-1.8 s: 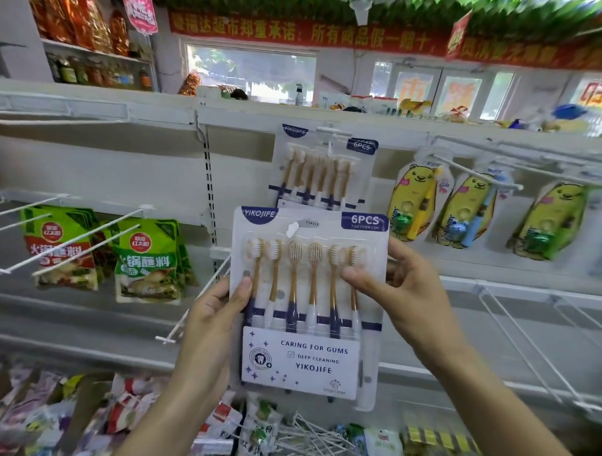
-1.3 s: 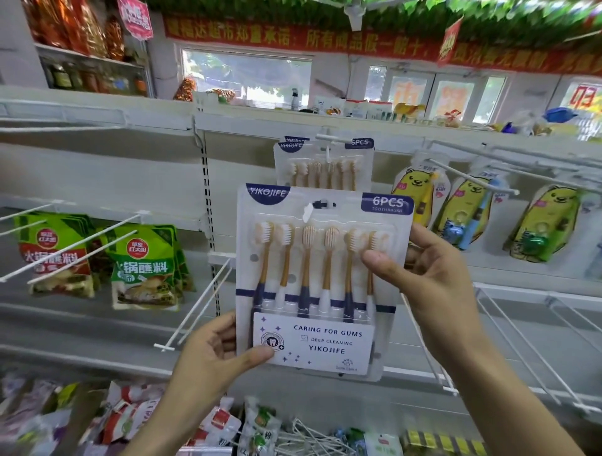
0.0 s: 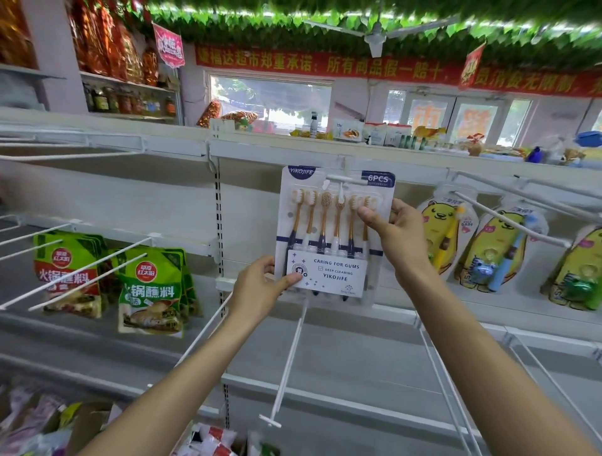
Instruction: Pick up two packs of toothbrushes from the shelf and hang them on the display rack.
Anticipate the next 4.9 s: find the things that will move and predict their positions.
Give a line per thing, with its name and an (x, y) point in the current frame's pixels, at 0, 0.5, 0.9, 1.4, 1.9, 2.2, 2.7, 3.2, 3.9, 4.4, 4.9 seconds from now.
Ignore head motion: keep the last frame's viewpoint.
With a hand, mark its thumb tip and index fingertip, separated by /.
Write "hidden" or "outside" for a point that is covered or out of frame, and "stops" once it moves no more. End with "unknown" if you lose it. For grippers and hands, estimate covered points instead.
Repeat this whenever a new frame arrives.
left hand: (300, 274)/(290, 268) (307, 266)/(298, 268) (296, 310)/(296, 286) (463, 447)/(470, 386) outside unknown
right hand: (359, 209)/(364, 200) (359, 203)/(361, 201) (397, 285)/(405, 265) outside/(583, 427) unknown

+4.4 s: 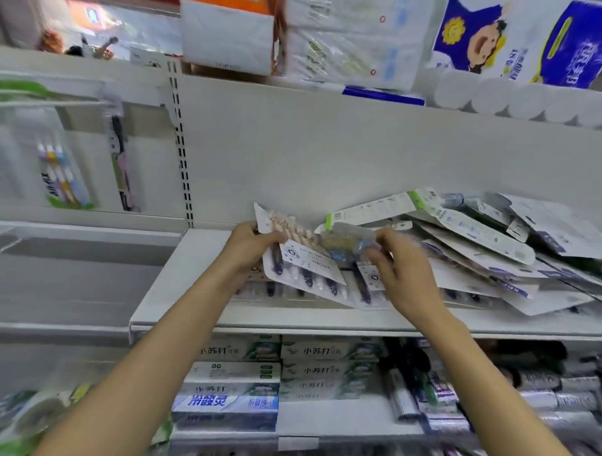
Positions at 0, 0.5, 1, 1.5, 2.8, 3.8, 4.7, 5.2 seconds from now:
white six-pack of toothbrushes: (299, 258) (216, 233) outside outside outside outside outside outside
blue toothbrush in yellow bear pack: (350, 244) (323, 227) (124, 248) outside outside outside outside outside
left hand: (284, 239)/(279, 236) (181, 225)/(179, 204) outside outside outside outside outside outside
right hand: (368, 248)/(371, 249) (349, 196)/(345, 196) (124, 209)/(125, 202) outside outside outside outside outside

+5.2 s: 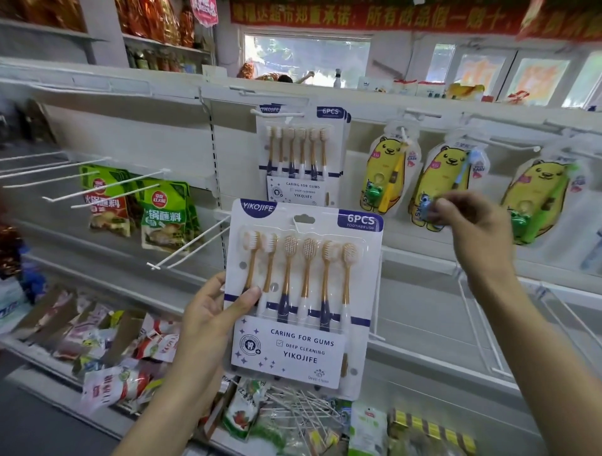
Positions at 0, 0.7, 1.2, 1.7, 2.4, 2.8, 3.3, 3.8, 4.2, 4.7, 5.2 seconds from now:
white six-pack of toothbrushes: (301, 296) (291, 247) (288, 188) (307, 181) (319, 167) (313, 169) (313, 169) (313, 169) hidden hidden hidden
left hand: (257, 296)/(253, 276) (204, 304)/(208, 268) (192, 246)/(195, 216) (237, 219)/(236, 201) (272, 201)/(266, 195) (253, 225)/(240, 213) (330, 293)/(339, 251) outside outside outside outside
right hand: (438, 203)/(432, 200) (282, 214)/(292, 185) (268, 154)/(279, 136) (296, 146)/(301, 134) (317, 137)/(325, 137) (340, 190)/(351, 178) (410, 311)/(417, 282) outside unknown

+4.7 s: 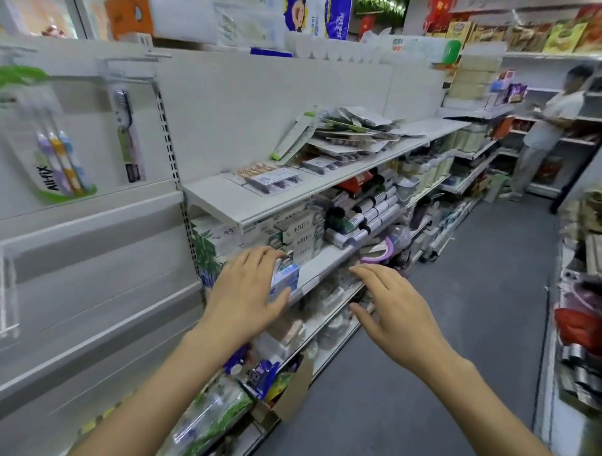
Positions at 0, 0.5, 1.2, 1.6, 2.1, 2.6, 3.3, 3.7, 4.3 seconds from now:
green toothbrush in yellow bear pack: (299, 144) (299, 144) (310, 133) (304, 126) (291, 127) (294, 134) (276, 134) (274, 143) (268, 175)
white six-pack of toothbrushes: hidden (331, 141) (331, 141) (331, 141) (335, 135) (347, 122) (332, 132) (330, 133) (294, 137)
left hand: (289, 286)/(283, 253) (308, 187)/(301, 167) (310, 145)/(303, 135) (302, 132)/(297, 134) (291, 128)/(286, 131) (296, 130)/(298, 133) (280, 126)/(283, 124) (274, 132)/(280, 128) (268, 160)/(267, 155)
right hand: (351, 307)/(355, 272) (358, 219)/(358, 197) (341, 160)/(338, 146) (340, 164)/(331, 147) (350, 148)/(343, 136) (362, 126)/(364, 122) (352, 123)/(346, 120) (353, 123)/(343, 121) (319, 140)/(308, 136)

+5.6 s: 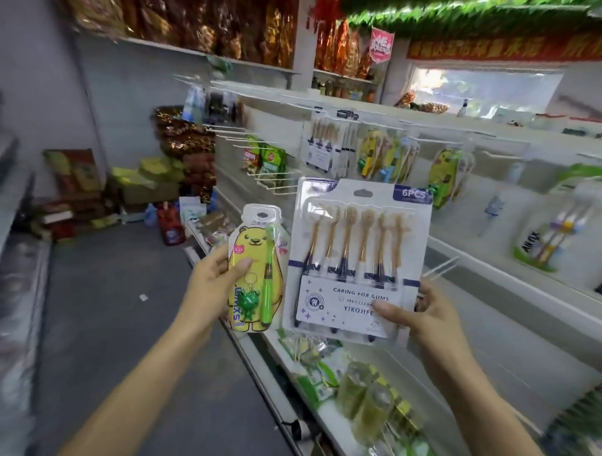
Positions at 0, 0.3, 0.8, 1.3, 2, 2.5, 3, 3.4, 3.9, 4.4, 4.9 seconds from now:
green toothbrush in yellow bear pack: (256, 269) (206, 251) (212, 201) (216, 181) (219, 166) (225, 163) (244, 167) (277, 179) (332, 187) (384, 181) (397, 174)
white six-pack of toothbrushes: (358, 260) (310, 223) (282, 174) (274, 147) (287, 134) (316, 139) stops
left hand: (250, 259)/(253, 244) (198, 246)/(201, 236) (205, 197)/(208, 190) (211, 177)/(215, 171) (216, 160)/(225, 167) (220, 156)/(235, 164) (240, 164)/(249, 164) (277, 174)/(282, 173) (313, 205)/(320, 200) (360, 211)/(363, 200) (372, 202)/(376, 191)
right hand: (375, 311)/(382, 281) (319, 259)/(328, 237) (283, 195)/(291, 182) (269, 163)/(279, 154) (281, 149)/(288, 140) (309, 154)/(320, 149) (316, 163)/(336, 159) (286, 166)/(288, 172) (339, 185)/(342, 179) (390, 175)/(393, 168) (404, 168)/(407, 161)

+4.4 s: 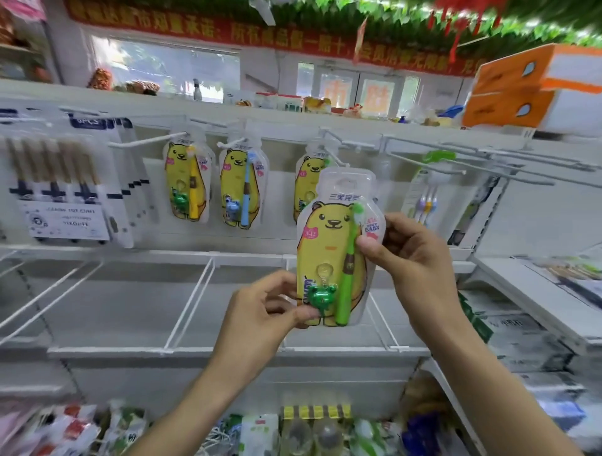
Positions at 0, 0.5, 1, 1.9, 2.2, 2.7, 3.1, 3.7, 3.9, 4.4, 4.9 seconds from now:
green toothbrush in yellow bear pack: (336, 248) (333, 224) (326, 209) (316, 190) (315, 190) (315, 190) (315, 190) hidden hidden hidden hidden
left hand: (316, 313)/(313, 293) (314, 283)/(312, 262) (312, 254)/(309, 238) (304, 232)/(304, 241) (303, 266)/(299, 250) (404, 344)/(403, 294) (595, 410)/(587, 349) outside outside outside outside
right hand: (359, 240)/(358, 227) (354, 216)/(355, 205) (341, 200)/(342, 191) (336, 197)/(343, 196) (369, 255)/(371, 240) (466, 347)/(474, 307) outside outside outside outside outside

